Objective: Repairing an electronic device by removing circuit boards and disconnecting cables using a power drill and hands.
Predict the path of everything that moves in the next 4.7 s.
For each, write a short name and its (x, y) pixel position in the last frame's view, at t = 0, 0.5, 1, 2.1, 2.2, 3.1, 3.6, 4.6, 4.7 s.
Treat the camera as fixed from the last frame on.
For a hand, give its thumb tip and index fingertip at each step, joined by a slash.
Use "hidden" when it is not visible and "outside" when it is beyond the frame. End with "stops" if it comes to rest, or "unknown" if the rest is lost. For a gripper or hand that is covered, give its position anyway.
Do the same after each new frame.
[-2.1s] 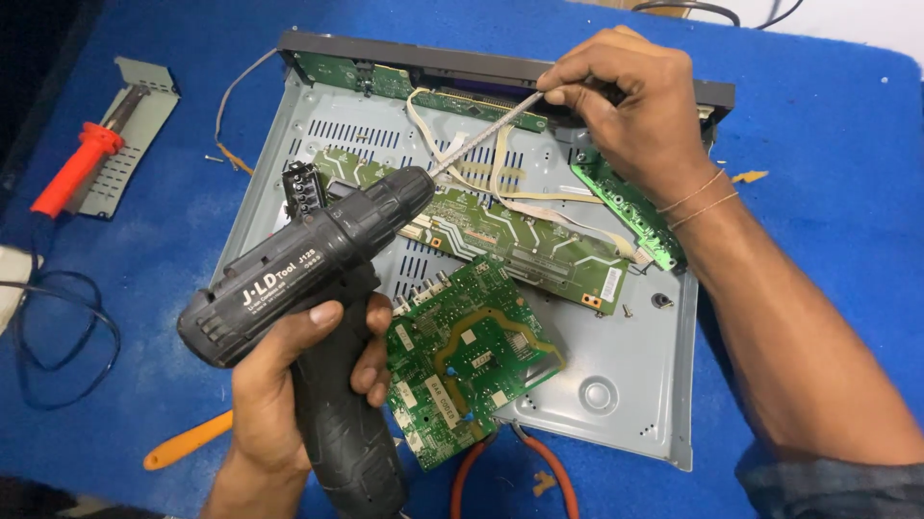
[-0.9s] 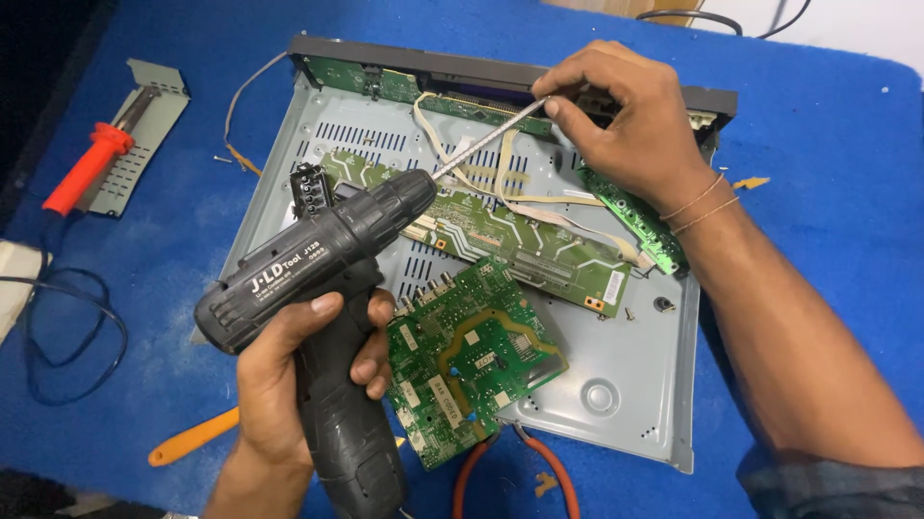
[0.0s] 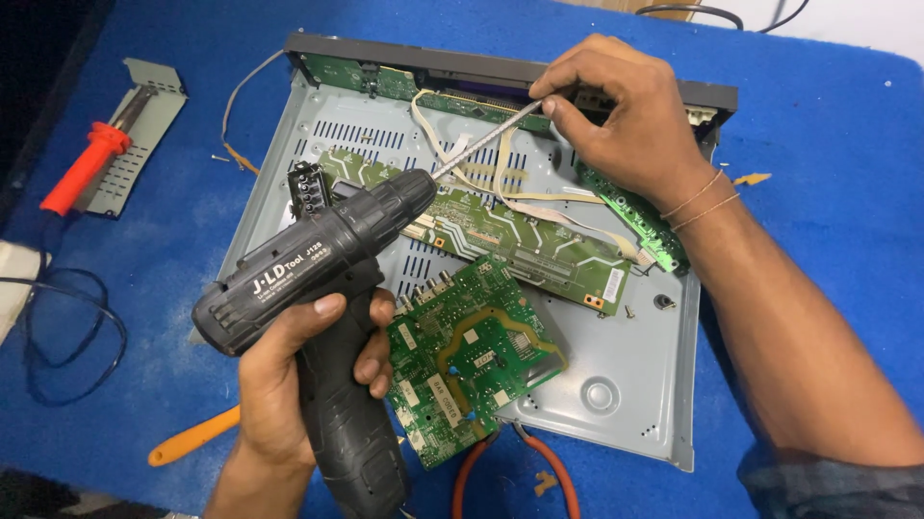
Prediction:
right hand: (548, 98)/(537, 96) (549, 98)/(536, 99) (550, 106)/(536, 109) (533, 114)/(537, 100) (538, 101)/(539, 97) (544, 87)/(538, 85) (539, 96)/(538, 91) (545, 84)/(545, 78) (543, 84)/(541, 80)

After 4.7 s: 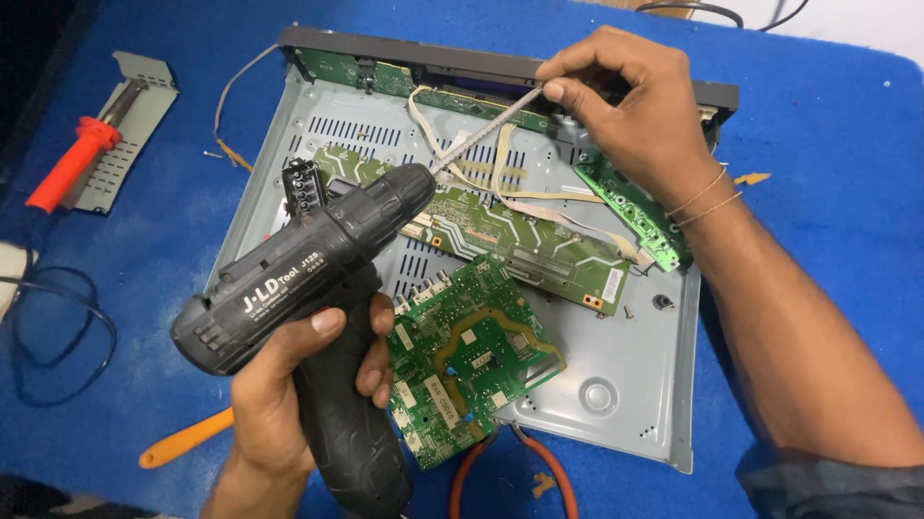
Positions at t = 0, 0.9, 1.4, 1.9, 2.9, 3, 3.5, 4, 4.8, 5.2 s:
black cordless drill: (312, 274) (319, 276) (323, 275) (320, 273) (353, 280) (347, 278) (323, 275) stops
left hand: (335, 320)/(370, 280) (347, 320)/(378, 287) (351, 321)/(381, 287) (345, 318)/(378, 288) (377, 324)/(403, 287) (368, 320)/(400, 299) (349, 318)/(383, 294) (340, 316)/(374, 286) (349, 320)/(385, 295) (345, 318)/(378, 280)
right hand: (544, 81)/(542, 78) (537, 91)/(537, 86) (536, 93)/(535, 88) (538, 91)/(535, 86) (541, 97)/(536, 97) (540, 99)/(538, 97) (538, 85)/(538, 82) stops

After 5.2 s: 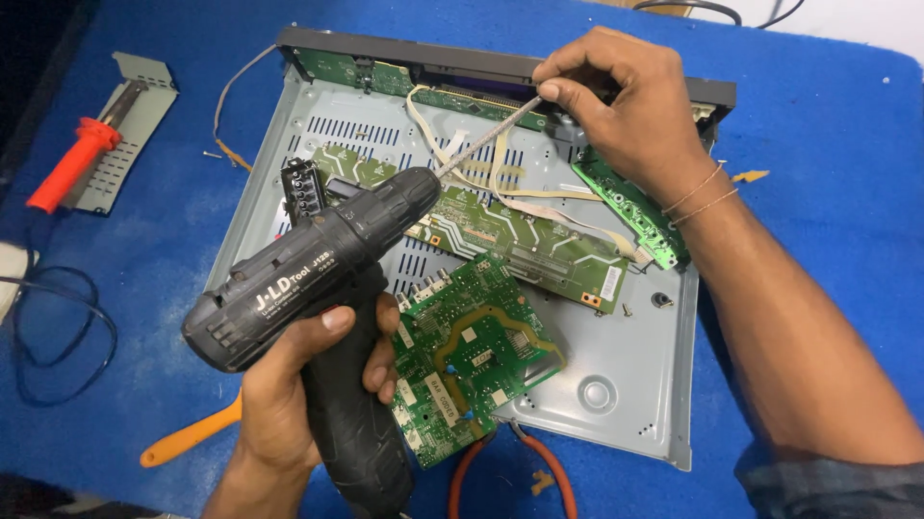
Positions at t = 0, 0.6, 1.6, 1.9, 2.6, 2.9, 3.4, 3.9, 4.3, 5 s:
left hand: (344, 317)/(377, 278) (340, 315)/(373, 279) (355, 316)/(389, 294) (358, 317)/(389, 296) (357, 318)/(387, 291) (359, 318)/(389, 296) (351, 319)/(386, 291) (350, 318)/(385, 290) stops
right hand: (541, 82)/(542, 80) (538, 85)/(537, 82) (535, 92)/(535, 89) (536, 90)/(535, 87) (536, 92)/(535, 91) (536, 91)/(535, 90) (540, 83)/(537, 78) (557, 54)/(556, 52) (554, 62)/(551, 56) (554, 66)/(551, 60)

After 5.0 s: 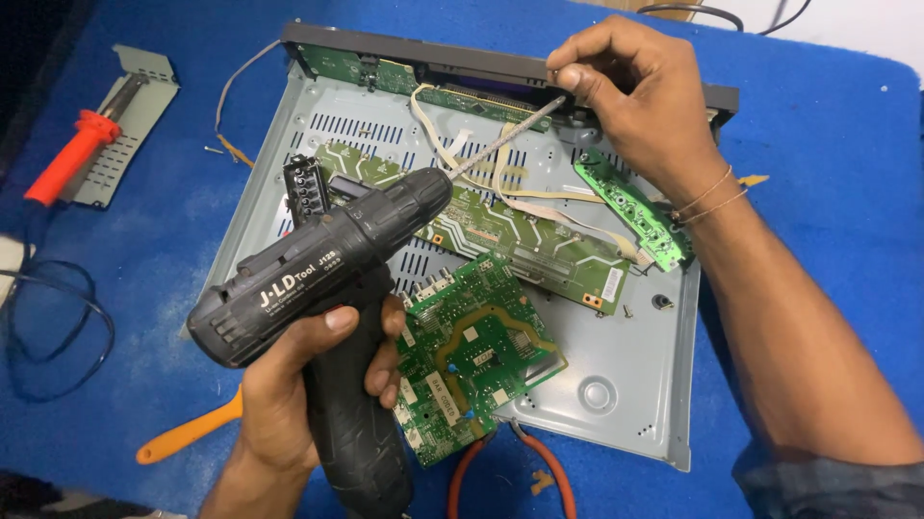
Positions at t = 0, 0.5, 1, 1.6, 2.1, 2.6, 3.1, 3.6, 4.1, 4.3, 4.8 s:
black cordless drill: (325, 271) (312, 270) stops
left hand: (346, 320)/(387, 282) (332, 318)/(373, 285) (330, 319)/(369, 282) (332, 322)/(369, 284) (330, 322)/(368, 286) (329, 320)/(370, 293) (329, 319)/(368, 275) (326, 318)/(369, 283) (325, 320)/(367, 298) (325, 318)/(365, 295) (331, 321)/(375, 309)

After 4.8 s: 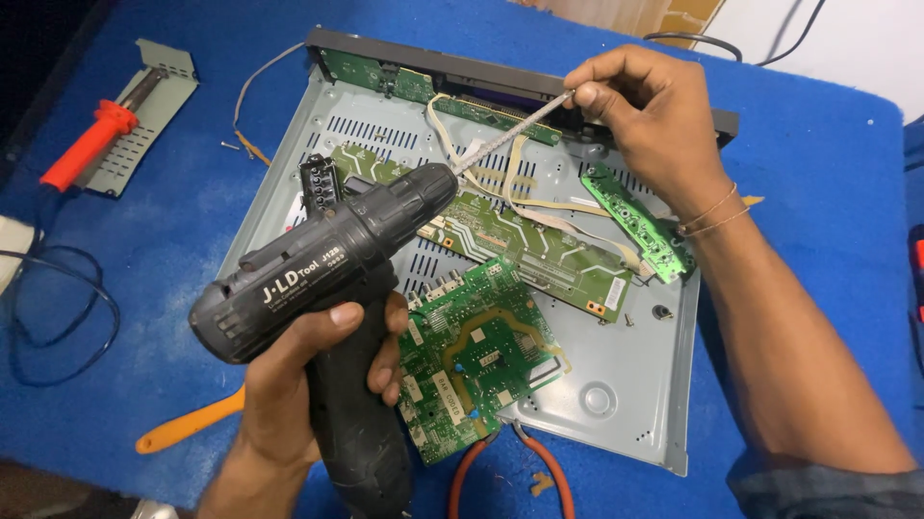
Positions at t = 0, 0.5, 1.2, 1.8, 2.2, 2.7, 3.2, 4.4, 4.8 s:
black cordless drill: (329, 267) (332, 286) (324, 268) (322, 268) (319, 269) (321, 263) (314, 261) (278, 252) (283, 235)
small metal screw: (573, 92) (573, 93) (580, 97) (583, 99) (590, 100) (593, 107) (582, 96) hidden hidden
left hand: (351, 314)/(392, 306) (373, 332)/(401, 321) (348, 314)/(388, 303) (346, 310)/(385, 308) (343, 310)/(388, 314) (341, 306)/(384, 306) (332, 303)/(378, 300) (308, 276)/(343, 263) (314, 264)/(363, 276)
right hand: (579, 87)/(571, 84) (575, 89)/(568, 87) (580, 92)/(578, 90) (582, 91)/(580, 91) (588, 93)/(583, 96) (591, 103)/(590, 103) (592, 92)/(578, 80) (565, 94)/(557, 80) (567, 99)/(557, 92)

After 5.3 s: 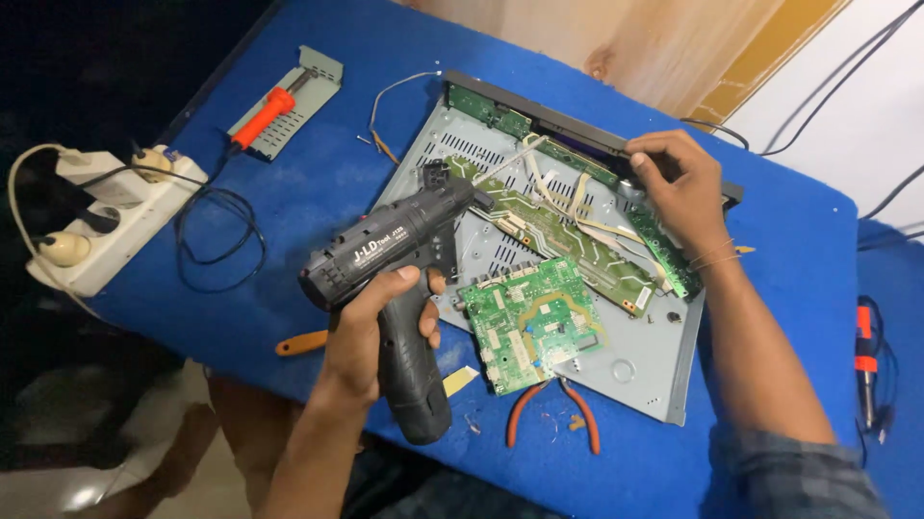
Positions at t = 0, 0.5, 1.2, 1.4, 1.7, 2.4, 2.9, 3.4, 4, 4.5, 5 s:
black cordless drill: (390, 245) (378, 270) (424, 272) (434, 265) (456, 250) (485, 235) (487, 243) (449, 219) (461, 211) (459, 223) (455, 227)
left hand: (419, 263)/(447, 272) (401, 291)/(431, 303) (452, 306)/(460, 304) (461, 300)/(473, 300) (486, 284)/(497, 290) (514, 274)/(516, 284) (511, 281)/(514, 282) (473, 258)/(474, 252) (489, 242)/(493, 253) (488, 254)/(495, 266) (480, 257)/(491, 268)
right hand: (635, 155)/(629, 151) (594, 197)/(590, 194) (585, 170)/(585, 176) (595, 180)/(615, 138) (607, 160)/(625, 128) (613, 165)/(633, 152) (603, 184)/(609, 153) (618, 177)/(625, 176) (617, 183)/(625, 177) (610, 170)/(615, 163) (602, 162)/(605, 160)

